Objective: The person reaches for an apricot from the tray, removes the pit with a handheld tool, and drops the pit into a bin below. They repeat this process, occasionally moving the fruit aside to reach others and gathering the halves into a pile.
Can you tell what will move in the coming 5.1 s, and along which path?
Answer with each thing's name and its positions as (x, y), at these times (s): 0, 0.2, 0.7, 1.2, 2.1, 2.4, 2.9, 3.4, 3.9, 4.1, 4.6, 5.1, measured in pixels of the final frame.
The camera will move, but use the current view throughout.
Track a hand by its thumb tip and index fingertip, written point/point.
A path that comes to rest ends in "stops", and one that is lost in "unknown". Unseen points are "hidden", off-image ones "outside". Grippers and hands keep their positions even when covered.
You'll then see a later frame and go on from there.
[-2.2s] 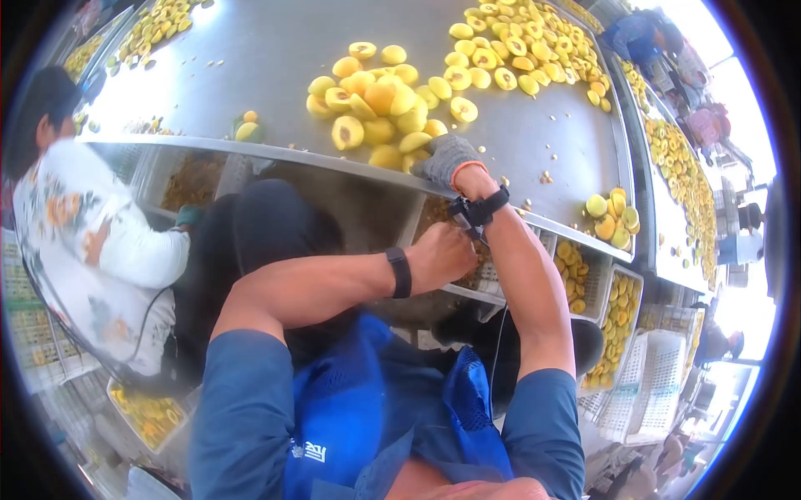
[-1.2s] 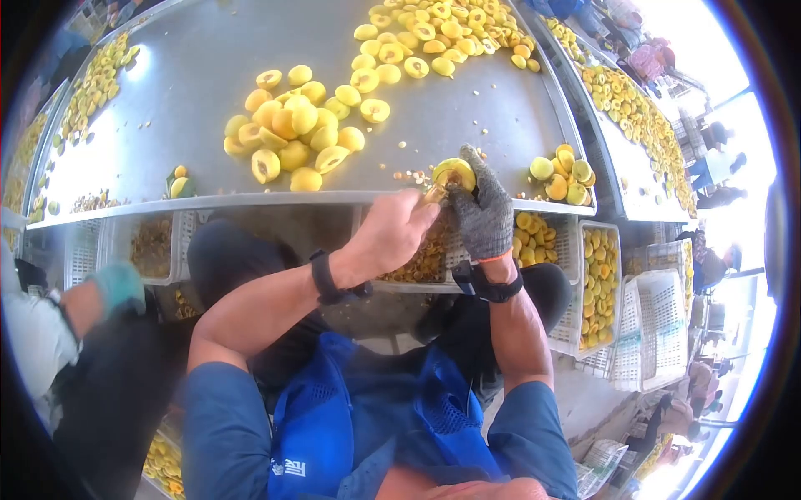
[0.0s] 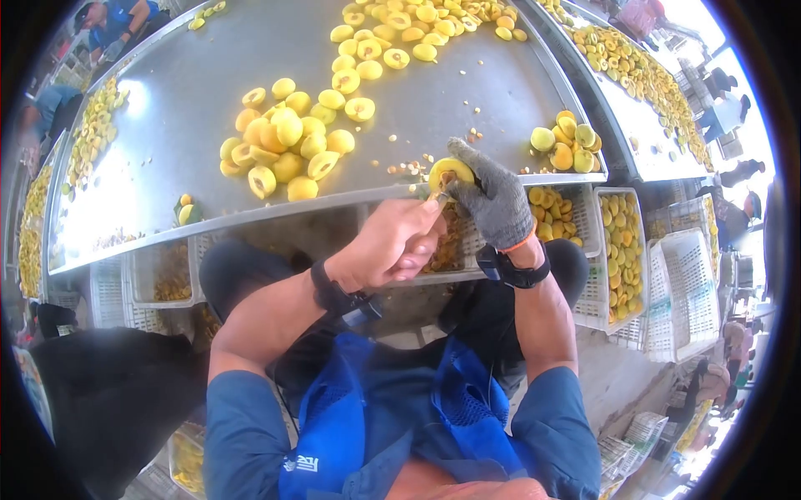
pitting tool with wooden handle: (437, 200) (437, 199) (440, 207) (448, 211) (421, 232) (422, 264) (415, 242) (407, 216) (397, 187) (406, 182) (421, 184) (430, 210)
yellow apricot half: (451, 175) (448, 175) (453, 181) (455, 186) (487, 183) (532, 207) hidden hidden hidden hidden hidden hidden
yellow apricot half: (323, 165) (323, 165) (323, 165) (323, 165) (323, 165) (323, 165) (323, 165) (336, 147) (426, 155) (426, 157) (433, 165) (438, 183)
left hand: (434, 202)/(437, 233) (430, 198)/(432, 232) (443, 208)/(442, 243) (443, 211)/(439, 250) (420, 244)/(398, 239) (422, 278)/(402, 266) (425, 286)/(418, 282) (392, 278)/(391, 275) (400, 195)/(391, 213) (410, 188)/(400, 206) (424, 190)/(423, 224) (427, 204)/(421, 241)
right hand: (451, 181)/(456, 146) (451, 185)/(456, 147) (454, 187)/(454, 153) (458, 194)/(451, 154) (482, 185)/(481, 163) (527, 206)/(531, 198) (394, 164)/(381, 140) (341, 153)/(335, 133) (423, 164)/(427, 133) (426, 167)/(434, 136) (436, 174)/(441, 138) (442, 192)/(436, 157)

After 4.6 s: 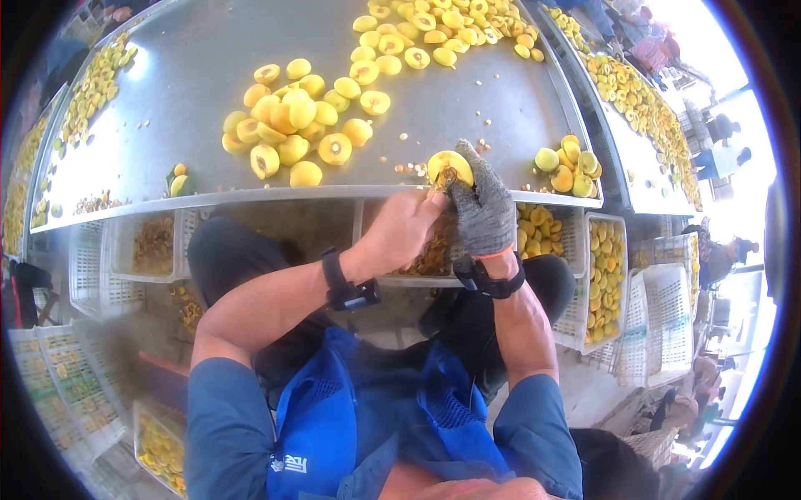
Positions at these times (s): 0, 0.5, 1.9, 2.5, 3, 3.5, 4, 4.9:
pitting tool with wooden handle: (438, 187) (446, 214) (431, 269) (424, 234) (416, 197) (430, 186) (434, 190) (446, 222)
yellow apricot half: (449, 170) (453, 189) hidden hidden hidden hidden hidden hidden
yellow apricot half: (334, 149) (334, 149) (334, 149) (332, 157) (443, 155) (447, 166) (447, 171) (456, 188)
left hand: (441, 194)/(434, 228) (444, 208)/(433, 244) (424, 282)/(409, 274) (390, 276)/(384, 276) (422, 207)/(411, 221) (434, 193)/(431, 222) (439, 197)/(433, 227) (451, 208)/(439, 248)
right hand: (453, 179)/(463, 145) (457, 198)/(455, 163) (540, 206)/(547, 197) (337, 158)/(333, 143) (443, 165)/(445, 128) (447, 178)/(467, 146) (452, 183)/(462, 149) (460, 204)/(454, 168)

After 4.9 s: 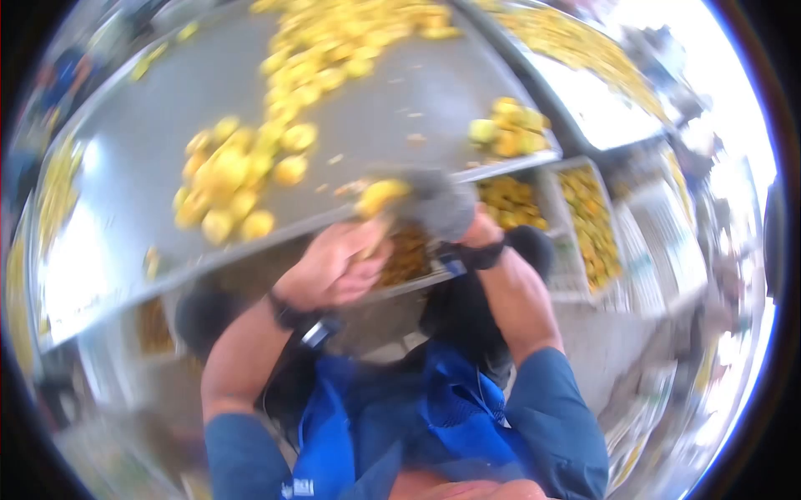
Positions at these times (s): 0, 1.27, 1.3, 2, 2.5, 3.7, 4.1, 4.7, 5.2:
pitting tool with wooden handle: (376, 234) (365, 262) (370, 266) hidden hidden (388, 213) (397, 228) (401, 231) (386, 211)
yellow apricot half: (380, 196) (438, 223) (445, 222) hidden hidden hidden hidden hidden hidden
orange-yellow apricot half: (290, 170) (290, 170) (290, 170) (288, 172) (328, 155) (402, 193) (411, 211) (407, 214) (400, 192)
left hand: (375, 219)/(378, 259) (367, 270)/(349, 269) (368, 275)/(351, 272) (371, 291)/(368, 292) (353, 286)/(349, 284) (396, 219)/(388, 233) (406, 235)/(391, 253) (408, 234)/(404, 264) (382, 214)/(381, 250)
right hand: (387, 210)/(371, 179) (444, 224)/(439, 202) (448, 226)/(443, 207) (313, 183)/(291, 172) (324, 165)/(309, 151) (393, 204)/(391, 173) (403, 203)/(388, 188) (404, 200)/(387, 190) (398, 204)/(390, 161)

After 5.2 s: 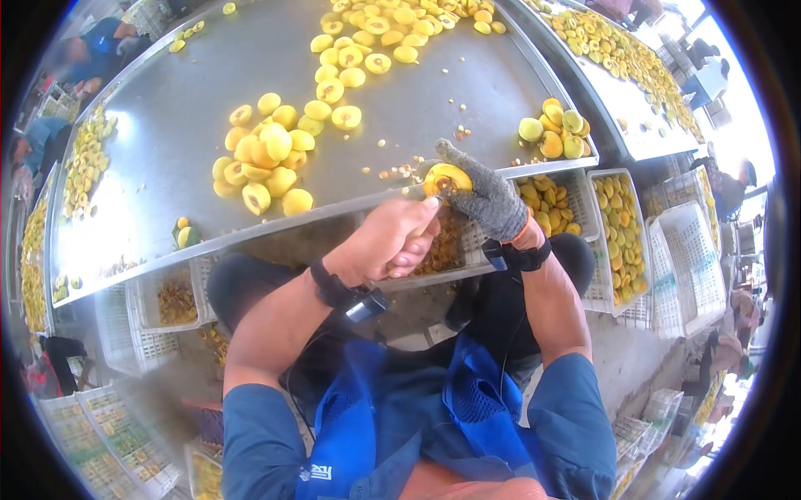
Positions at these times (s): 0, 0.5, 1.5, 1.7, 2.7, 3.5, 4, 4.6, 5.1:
pitting tool with wooden handle: (437, 199) (437, 218) (433, 240) (437, 249) (435, 264) (371, 182) (404, 175) (409, 182) (413, 204)
orange-yellow apricot half: (447, 181) (458, 186) (452, 206) (456, 215) hidden hidden hidden hidden hidden
yellow apricot half: (347, 117) (347, 117) (347, 117) (347, 117) (347, 117) (390, 123) (418, 158) (419, 157) (427, 165)
left hand: (432, 201)/(428, 236) (437, 204)/(440, 239) (435, 224)/(434, 261) (432, 231)/(432, 271) (422, 275)/(413, 274) (376, 189)/(374, 204) (408, 185)/(410, 216) (413, 183)/(413, 215) (413, 186)/(421, 224)
right hand: (447, 193)/(441, 149) (455, 201)/(446, 157) (446, 223)/(430, 187) (447, 234)/(433, 193) (455, 153)/(453, 138) (389, 130)/(383, 111) (421, 165)/(429, 134) (422, 168)/(428, 134) (430, 174)/(428, 141)

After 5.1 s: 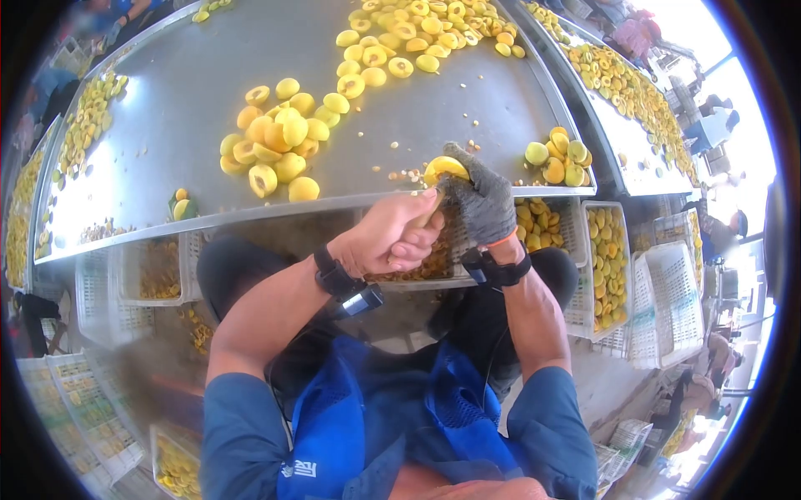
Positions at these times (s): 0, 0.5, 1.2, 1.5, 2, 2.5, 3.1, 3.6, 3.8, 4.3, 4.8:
pitting tool with wooden handle: (429, 206) (434, 215) (421, 248) (435, 259) hidden hidden hidden hidden hidden hidden (410, 229)
yellow apricot half: (446, 171) (452, 180) (512, 228) hidden hidden hidden hidden hidden hidden hidden hidden
small heap of apricot halves: (275, 136) (275, 136) (275, 136) (275, 136) (270, 140) (337, 127) (369, 133) (403, 138) (401, 146) stops
apricot half with pit: (257, 95) (257, 95) (257, 95) (257, 95) (257, 95) (257, 95) (257, 93) (320, 164) hidden hidden hidden
round yellow apricot half: hidden hidden hidden hidden hidden hidden hidden (326, 79) (326, 79) (348, 104) (329, 82)
left hand: (432, 189)/(435, 226) (435, 198)/(436, 234) (422, 262)/(399, 253) (431, 274)/(412, 266) (390, 259)/(381, 263) (388, 274)/(379, 277) (390, 268)/(384, 271) (402, 280)/(394, 285) (403, 285)/(394, 287) (409, 272)/(402, 272) (402, 241)/(384, 235)
right hand: (447, 180)/(449, 149) (451, 193)/(445, 167) (510, 224)/(514, 217) (509, 182)/(516, 166) (213, 180)/(189, 162) (281, 154)/(268, 127) (257, 111)/(264, 81) (320, 185)/(306, 157) (346, 120)/(342, 103) (348, 86)/(354, 55) (397, 80)/(410, 50)

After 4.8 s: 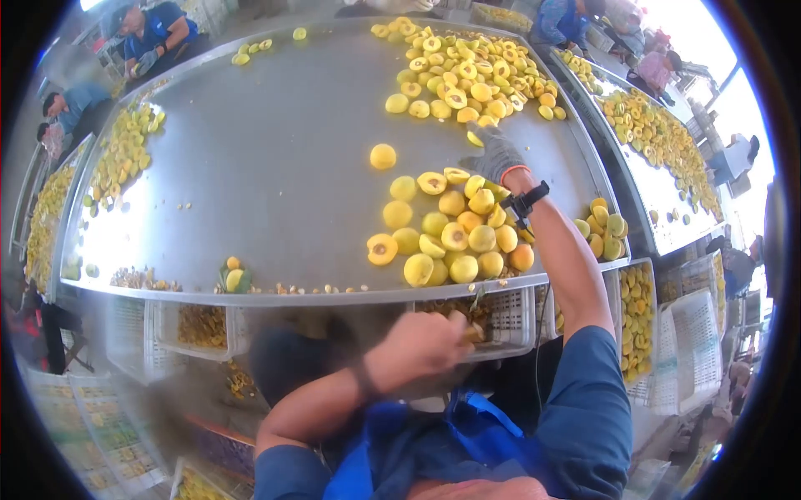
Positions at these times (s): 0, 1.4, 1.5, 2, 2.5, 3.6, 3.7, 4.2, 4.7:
pitting tool with wooden handle: (473, 332) (454, 124) (459, 126) (425, 78) (390, 164) (287, 269) (245, 304) (282, 360) (471, 376)
large pile of apricot halves: (469, 72) (469, 72) (468, 72) (453, 66) (464, 64) stops
round yellow apricot half: (383, 156) (383, 156) (383, 156) (383, 156) (389, 189) hidden hidden hidden hidden
orange-yellow apricot half: (382, 249) (382, 249) (382, 249) (382, 249) (382, 249) (382, 249) (382, 249) (340, 276) (484, 332)
left hand: (466, 343)/(449, 336) (450, 121)/(451, 116) (454, 128)/(454, 124) (427, 84)/(425, 76) (395, 172)/(396, 161) (313, 269)/(320, 286) (268, 299)/(288, 317) (293, 374)/(301, 350) (472, 388)/(473, 381)
right hand: (457, 168)/(468, 131) (536, 119)/(552, 96) (530, 109)/(545, 88) (498, 82)/(497, 68) (452, 101)/(448, 95) (423, 243)/(413, 232) (388, 253)/(376, 238) (345, 289)/(335, 266) (499, 347)/(498, 314)

